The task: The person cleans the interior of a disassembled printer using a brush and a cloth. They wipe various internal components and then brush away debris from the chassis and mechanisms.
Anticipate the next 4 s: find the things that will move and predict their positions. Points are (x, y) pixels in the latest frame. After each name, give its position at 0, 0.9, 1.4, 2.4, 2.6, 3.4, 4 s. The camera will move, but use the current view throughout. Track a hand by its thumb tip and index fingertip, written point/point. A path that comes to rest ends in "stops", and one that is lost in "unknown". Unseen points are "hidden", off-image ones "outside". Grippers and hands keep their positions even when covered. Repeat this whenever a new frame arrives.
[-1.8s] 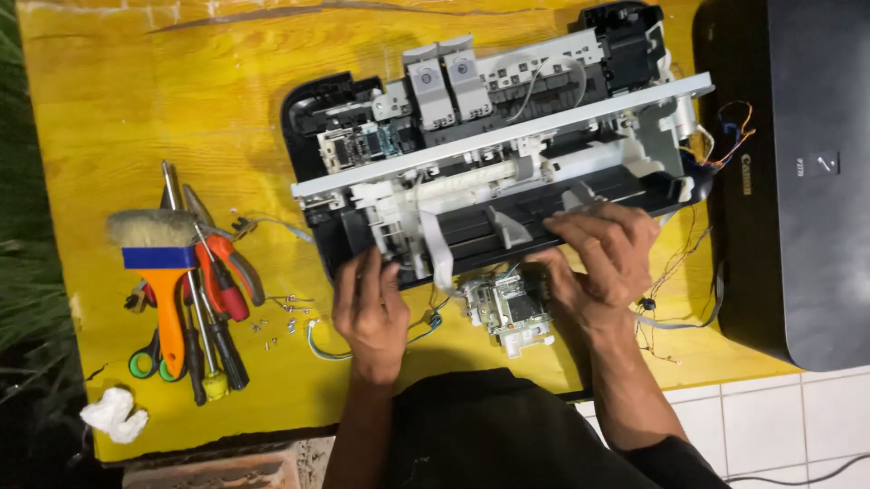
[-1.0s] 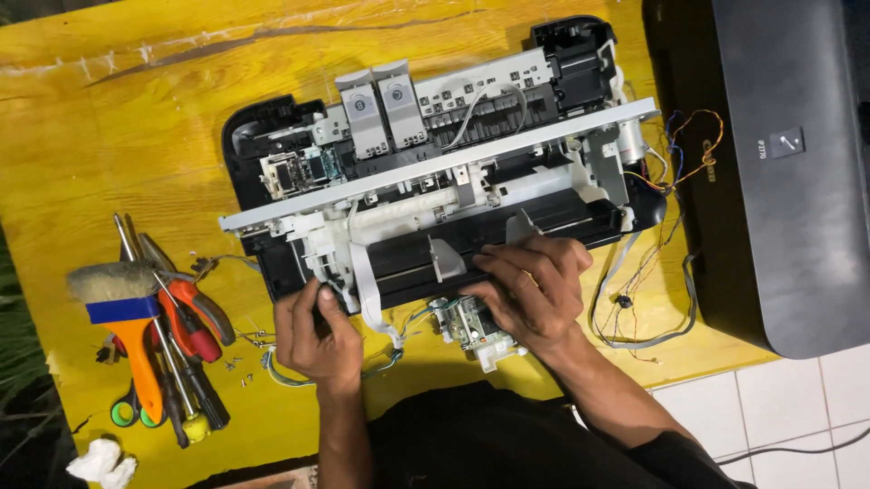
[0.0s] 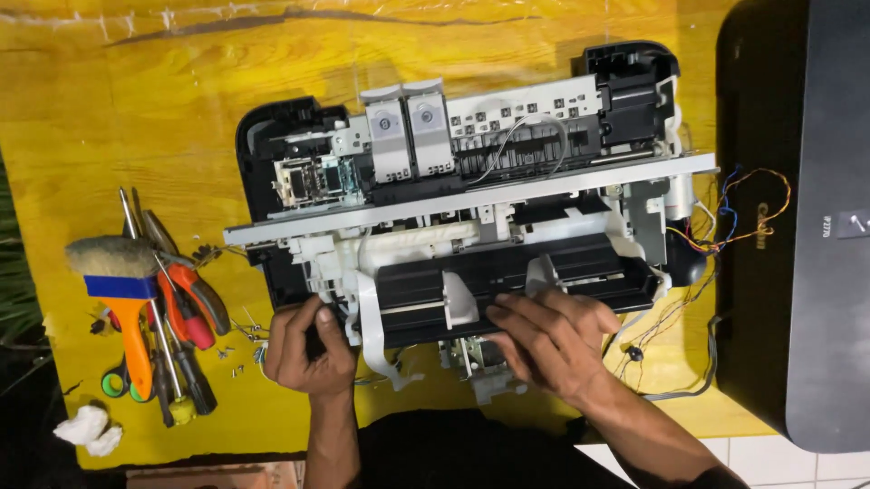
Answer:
disassembled printer chassis: (469, 206) (465, 211) (461, 215) (461, 217) (459, 221) (451, 232) (449, 239)
left hand: (320, 311)/(321, 297) (521, 231)/(528, 184) (508, 214)/(522, 185) (510, 221)/(523, 173) (505, 242)/(527, 183) (328, 346)/(320, 322) (359, 343)/(345, 325)
right hand: (488, 331)/(497, 313) (492, 331)/(498, 311) (491, 334)/(495, 312) (490, 335)/(494, 311) (489, 337)/(495, 313) (572, 235)/(580, 245) (559, 253)/(562, 238)

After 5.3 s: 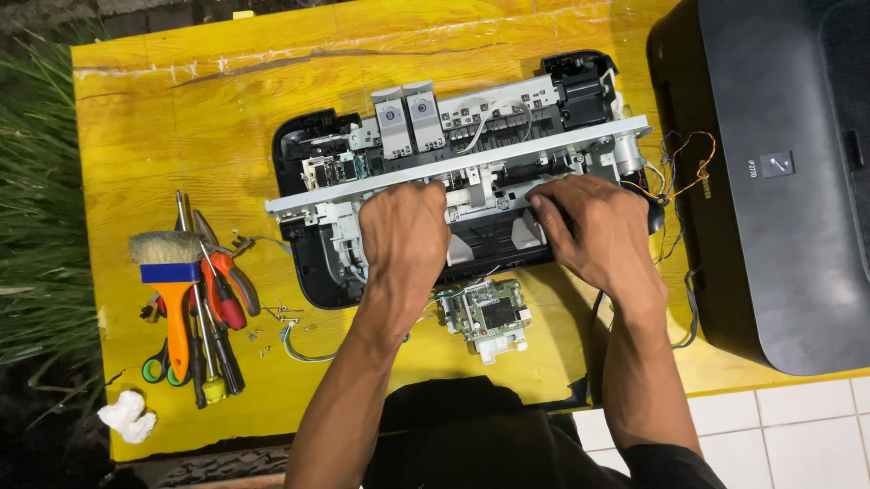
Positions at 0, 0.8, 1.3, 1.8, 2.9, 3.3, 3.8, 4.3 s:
white flat ribbon cable: (388, 258) (388, 258) (388, 258) (388, 258) (388, 258) (388, 258) (388, 258) (399, 237)
left hand: (423, 226)/(427, 229) (442, 222)/(438, 223) (437, 215)/(438, 204) (452, 215)/(454, 202) (436, 221)/(439, 155) (428, 217)/(423, 155) (371, 298)/(351, 285) (407, 300)/(392, 287)
right hand: (535, 203)/(535, 201) (568, 196)/(552, 188) (604, 204)/(583, 192) (600, 204)/(579, 192) (611, 206)/(586, 188) (604, 206)/(581, 189) (486, 230)/(478, 214) (376, 242)/(393, 243)

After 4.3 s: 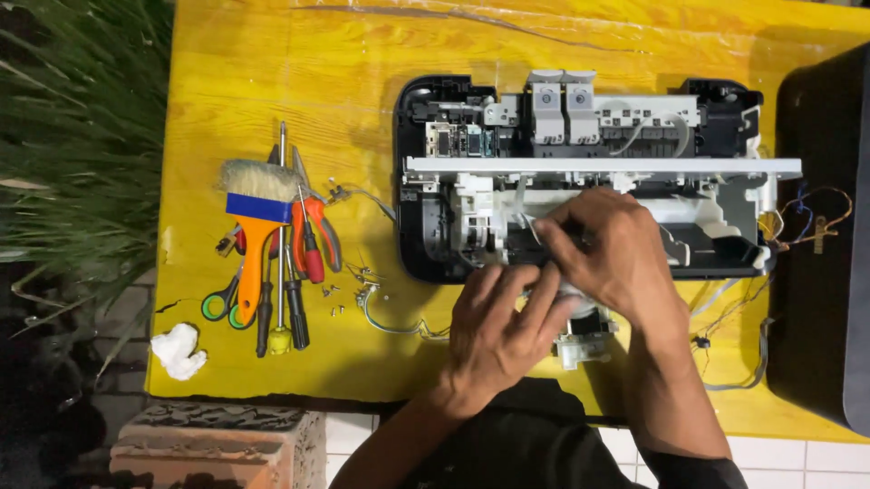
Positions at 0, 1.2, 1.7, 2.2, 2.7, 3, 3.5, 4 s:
white flat ribbon cable: (525, 224) (526, 256) stops
left hand: (571, 293)/(560, 277) (464, 224)/(463, 208) (454, 235)/(460, 205) (460, 253)/(460, 208) (471, 252)/(461, 208) (472, 244)/(461, 209) (463, 247)/(452, 210) (466, 247)/(455, 217)
right hand: (539, 227)/(551, 231) (559, 208)/(552, 199) (550, 220)/(556, 219) (548, 212)/(551, 220) (534, 220)/(549, 205) (559, 210)/(556, 216) (546, 204)/(550, 221) (545, 209)/(547, 222)

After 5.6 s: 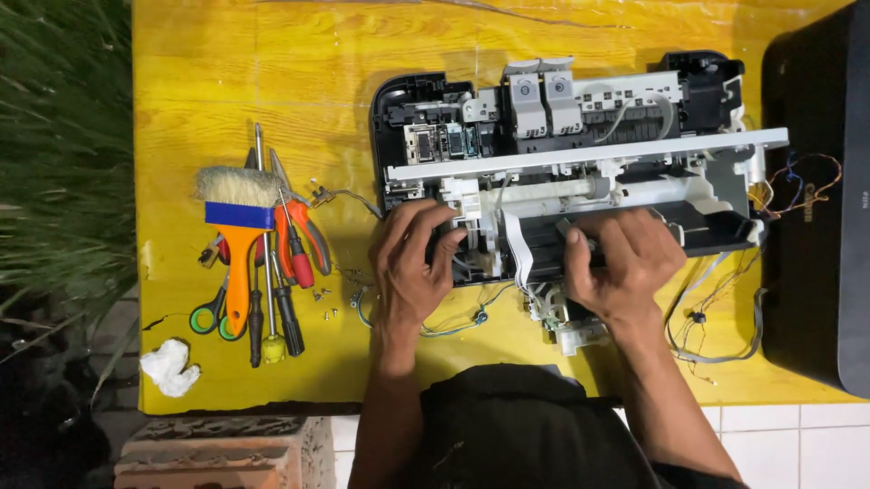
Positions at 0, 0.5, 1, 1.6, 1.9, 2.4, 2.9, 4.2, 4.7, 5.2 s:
disassembled printer chassis: (568, 168) (560, 162) (547, 159) (549, 169) stops
white flat ribbon cable: (518, 247) (518, 247) (518, 247) (518, 247) (540, 253) (535, 275) (526, 265) (554, 264) (556, 194) (542, 150)
left hand: (461, 227)/(456, 214) (467, 252)/(456, 240) (467, 273)/(464, 255) (491, 299)/(510, 269) (517, 292)/(514, 264) (513, 294)/(515, 276) (508, 291)/(514, 277) (525, 307)/(543, 254) (518, 223)/(514, 190) (542, 185)/(545, 144)
right hand: (577, 235)/(578, 236) (583, 232)/(587, 235) (582, 232)/(585, 238) (532, 304)/(539, 269) (559, 278)/(552, 255) (552, 335)/(549, 268) (515, 374)/(526, 286) (540, 313)/(529, 252) (583, 185)/(571, 174) (568, 117)/(561, 113)

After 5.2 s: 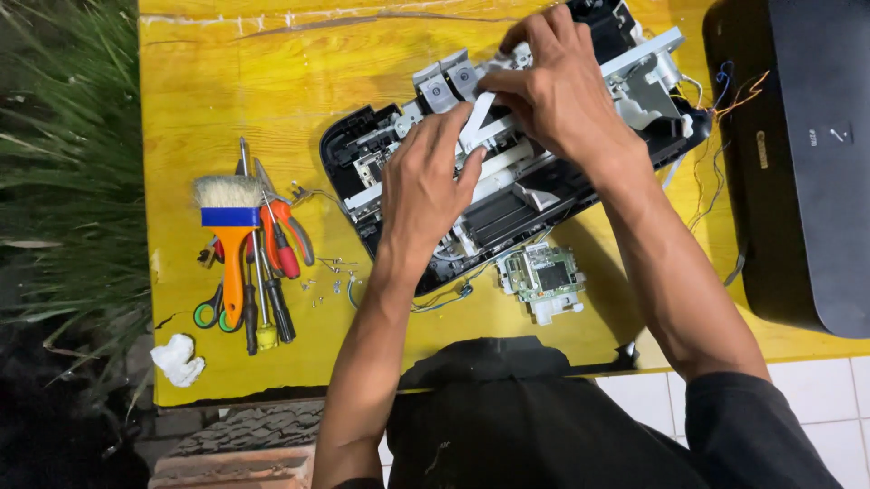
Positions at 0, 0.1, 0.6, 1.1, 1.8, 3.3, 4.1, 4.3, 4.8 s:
white flat ribbon cable: (477, 120) (484, 109) (501, 110) (489, 108) (493, 89) (407, 152) (389, 169) (393, 163) (369, 161)
left hand: (479, 149)/(468, 108) (481, 147)/(478, 118) (499, 141)/(492, 104) (489, 128)/(486, 96) (490, 123)/(480, 86) (403, 151)/(409, 142) (388, 168)/(405, 166) (394, 173)/(403, 167) (391, 173)/(390, 163)
right hand: (494, 87)/(485, 83) (495, 94)/(501, 80) (513, 99)/(524, 86) (511, 124)/(490, 89) (514, 89)/(510, 77) (419, 171)/(409, 142) (403, 167)/(399, 163) (406, 177)/(392, 166) (389, 168)/(386, 148)

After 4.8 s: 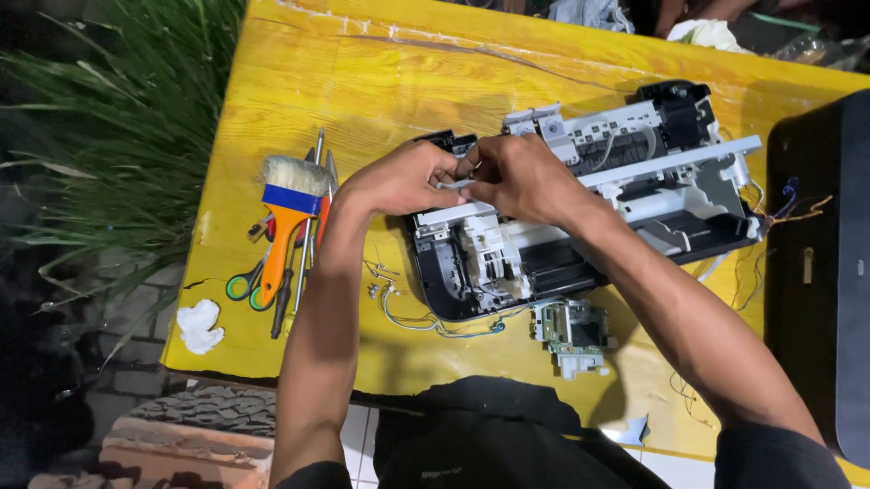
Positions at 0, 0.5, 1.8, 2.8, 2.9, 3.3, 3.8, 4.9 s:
white flat ribbon cable: (458, 185) (448, 197) (455, 197) (544, 249) (544, 249) (527, 258) (501, 245) (524, 258)
left hand: (465, 198)/(462, 188) (441, 200)/(453, 181) (453, 202)/(461, 191) (472, 234)/(469, 152) (475, 234)/(478, 162) (498, 271)/(491, 255) (530, 277)/(490, 215) (492, 288)/(487, 236)
right hand: (468, 194)/(469, 175) (466, 196)/(462, 189) (467, 203)/(465, 203) (494, 214)/(486, 193) (524, 231)/(518, 215) (543, 272)/(551, 238) (534, 235)/(511, 222) (519, 230)/(512, 217)

